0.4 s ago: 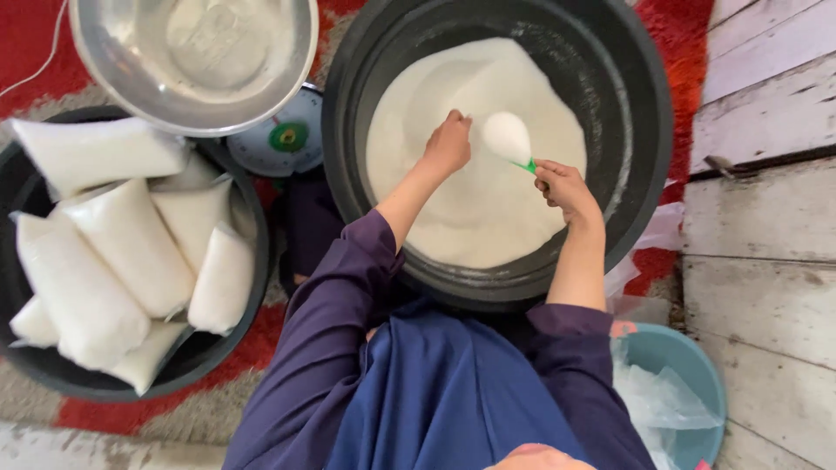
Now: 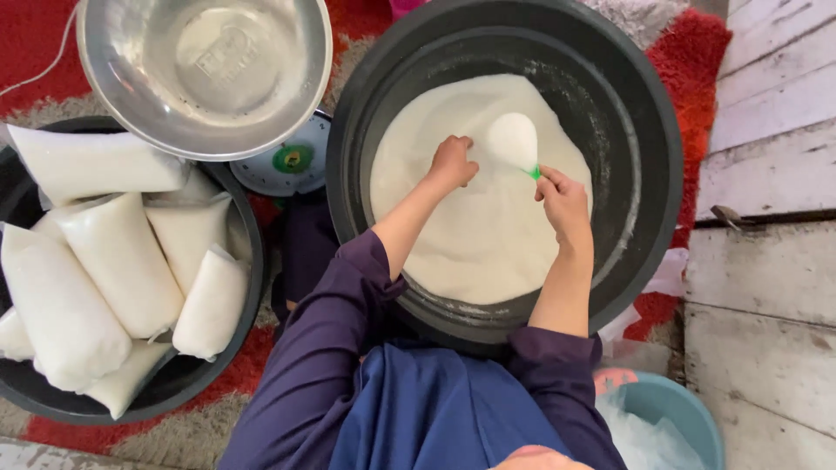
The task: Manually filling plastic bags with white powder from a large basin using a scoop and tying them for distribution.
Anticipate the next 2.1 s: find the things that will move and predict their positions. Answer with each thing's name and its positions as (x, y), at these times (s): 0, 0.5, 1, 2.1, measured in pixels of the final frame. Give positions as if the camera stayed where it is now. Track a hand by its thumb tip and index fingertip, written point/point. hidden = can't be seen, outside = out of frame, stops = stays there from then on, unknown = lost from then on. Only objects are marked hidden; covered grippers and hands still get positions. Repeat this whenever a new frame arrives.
green plastic scoop: (515, 144) (504, 142) (497, 140) (519, 146)
clear plastic bag: (470, 158) (469, 152) (473, 151) (450, 165)
left hand: (469, 166)/(468, 146) (467, 158)/(464, 136) (465, 155)/(464, 134) (452, 157)/(454, 162)
right hand: (543, 184)/(534, 171) (531, 179)/(524, 166) (523, 179)/(521, 162) (535, 188)/(528, 177)

